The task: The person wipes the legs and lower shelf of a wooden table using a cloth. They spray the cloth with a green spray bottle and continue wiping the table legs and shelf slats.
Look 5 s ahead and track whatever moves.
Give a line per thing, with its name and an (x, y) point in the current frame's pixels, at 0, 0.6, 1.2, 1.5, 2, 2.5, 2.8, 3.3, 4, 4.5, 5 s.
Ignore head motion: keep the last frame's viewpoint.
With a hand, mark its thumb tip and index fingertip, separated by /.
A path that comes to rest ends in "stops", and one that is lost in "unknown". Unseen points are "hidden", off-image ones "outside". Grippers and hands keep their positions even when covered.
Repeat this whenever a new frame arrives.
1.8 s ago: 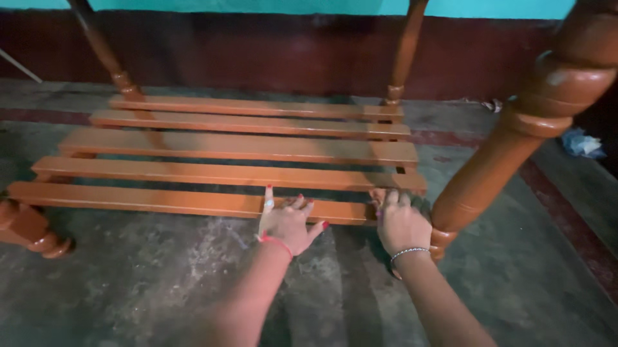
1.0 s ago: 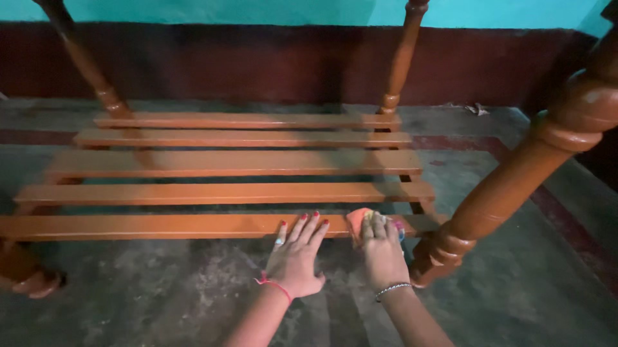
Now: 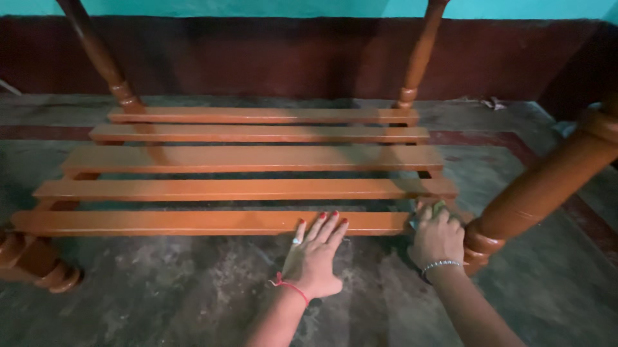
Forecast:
multicolored cloth: (430, 211) (371, 217) (340, 231) (340, 230) (346, 216) (361, 221) (338, 224) (286, 223) (312, 209) (320, 210) (283, 208)
left hand: (331, 275)/(343, 220) (334, 266)/(334, 223) (342, 238)/(338, 218) (344, 240)/(316, 206) (353, 232)/(346, 198) (366, 230)/(366, 213) (340, 233)/(345, 215) (295, 232)/(298, 214) (322, 213)/(321, 208) (332, 216)/(335, 209) (293, 213)/(296, 208)
right hand: (417, 240)/(428, 206) (360, 259)/(367, 221) (350, 258)/(348, 220) (361, 238)/(350, 218) (373, 225)/(378, 209) (378, 262)/(385, 211) (384, 265)/(385, 213) (379, 258)/(386, 212) (340, 228)/(346, 201) (352, 236)/(350, 200) (357, 227)/(352, 204)

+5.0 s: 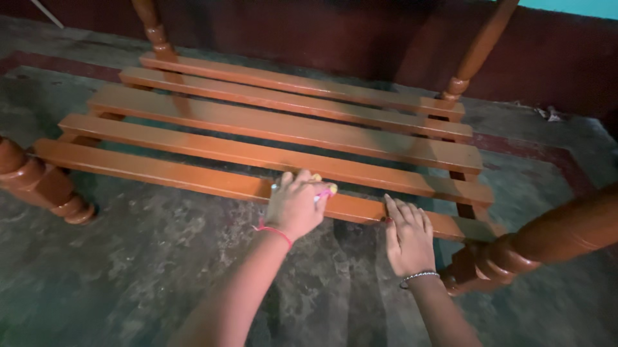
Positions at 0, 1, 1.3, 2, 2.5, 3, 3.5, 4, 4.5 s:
multicolored cloth: (316, 190) (335, 213) (305, 210) (425, 228) (419, 216) (355, 213) (302, 209) (324, 218) (276, 207)
left hand: (326, 197)/(329, 192) (334, 237)/(343, 221) (299, 233)/(309, 220) (431, 248)/(450, 237) (422, 242)/(427, 226) (359, 233)/(371, 209) (304, 230)/(319, 210) (341, 239)/(352, 221) (288, 221)/(296, 207)
right hand: (390, 223)/(388, 198) (388, 225)/(391, 195) (390, 227)/(390, 198) (462, 253)/(466, 211) (461, 254)/(472, 216) (461, 234)/(474, 224) (396, 215)/(411, 190) (390, 219)/(398, 193) (390, 217)/(398, 193)

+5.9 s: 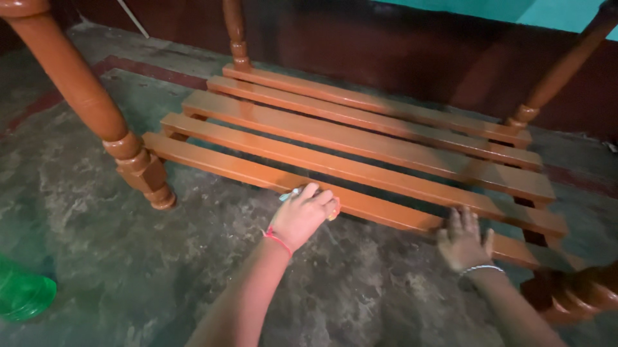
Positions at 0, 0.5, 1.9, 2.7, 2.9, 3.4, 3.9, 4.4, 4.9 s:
multicolored cloth: (319, 201) (274, 187) (247, 168) (349, 196) (316, 186) (263, 168) (316, 190) (262, 170) (325, 168)
left hand: (321, 213)/(334, 205) (272, 193)/(284, 188) (267, 166)/(265, 160) (372, 193)/(359, 193) (336, 180)/(325, 180) (288, 166)/(286, 160) (331, 208)/(341, 194) (281, 177)/(283, 172) (326, 172)/(330, 147)
right hand: (439, 228)/(454, 205) (383, 233)/(398, 192) (388, 261)/(397, 195) (391, 259)/(404, 195) (393, 260)/(404, 196) (396, 262)/(405, 198) (396, 262)/(403, 198) (402, 266)/(402, 201) (469, 238)/(498, 213)

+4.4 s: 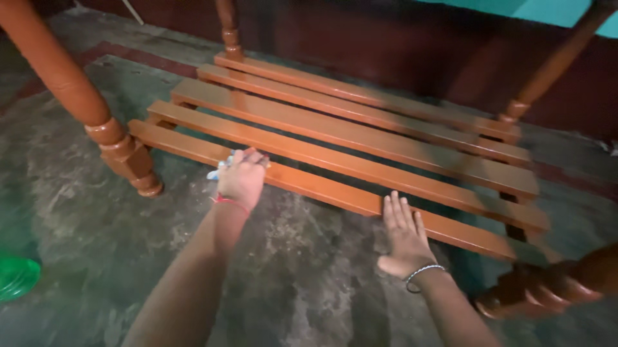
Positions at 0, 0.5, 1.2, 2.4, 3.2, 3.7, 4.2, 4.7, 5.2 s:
multicolored cloth: (242, 162) (307, 160) (524, 181) (403, 166) (439, 176) (372, 159) (491, 191) (466, 188) (412, 176)
left hand: (262, 169)/(265, 164) (308, 165)/(313, 138) (526, 192)/(537, 187) (401, 173)/(409, 154) (439, 184)/(447, 175) (374, 162)/(375, 149) (501, 208)/(507, 207) (463, 193)/(462, 194) (404, 184)/(412, 181)
right hand: (386, 262)/(388, 195) (455, 232)/(485, 207) (481, 238)/(509, 211) (487, 230)/(520, 209) (490, 236)/(519, 213) (491, 237)/(520, 214) (491, 239)/(515, 218) (491, 235)/(516, 212) (486, 238)/(509, 214)

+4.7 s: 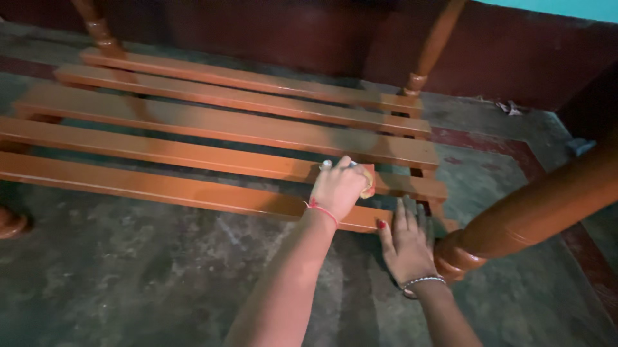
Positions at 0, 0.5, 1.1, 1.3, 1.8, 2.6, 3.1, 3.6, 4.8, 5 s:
multicolored cloth: (358, 179) (305, 174) (256, 169) (240, 167) (196, 164) (176, 141) (239, 170) (158, 155) (91, 176) (67, 173)
left hand: (355, 185)/(356, 186) (298, 183)/(306, 180) (248, 174)/(254, 166) (231, 176)/(241, 172) (191, 167)/(197, 168) (177, 168)/(182, 140) (240, 173)/(247, 159) (157, 151)/(162, 146) (107, 182)/(108, 174) (83, 179)/(80, 170)
right hand: (381, 224)/(404, 197) (379, 227)/(400, 199) (369, 222)/(394, 199) (335, 214)/(360, 187) (274, 203)/(290, 175) (279, 201)/(293, 174) (279, 203)/(292, 176) (278, 202)/(291, 174) (282, 204)/(295, 175) (284, 208)/(301, 179)

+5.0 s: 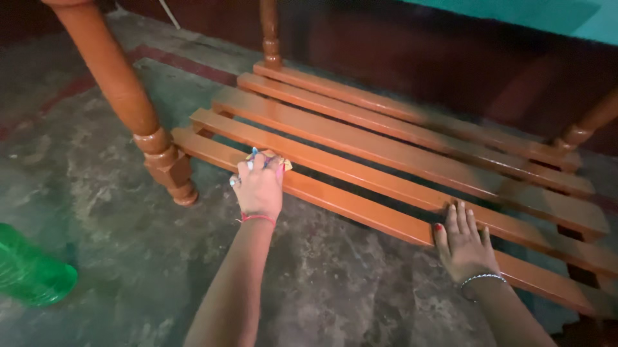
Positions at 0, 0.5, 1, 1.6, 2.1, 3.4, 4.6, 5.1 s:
multicolored cloth: (270, 162) (270, 167) (251, 153) (227, 91) (202, 94) (280, 147) (239, 112) (268, 144)
left hand: (281, 169)/(277, 161) (283, 167)/(278, 163) (264, 159)/(258, 160) (231, 103)/(230, 97) (231, 111)/(230, 108) (283, 158)/(292, 143) (239, 121)/(252, 109) (273, 134)/(277, 133)
right hand: (437, 227)/(453, 203) (428, 243)/(453, 216) (355, 155)/(377, 118) (279, 120)/(288, 89) (295, 125)/(299, 94) (320, 170)/(335, 151) (312, 165)/(326, 146) (311, 166)/(324, 145)

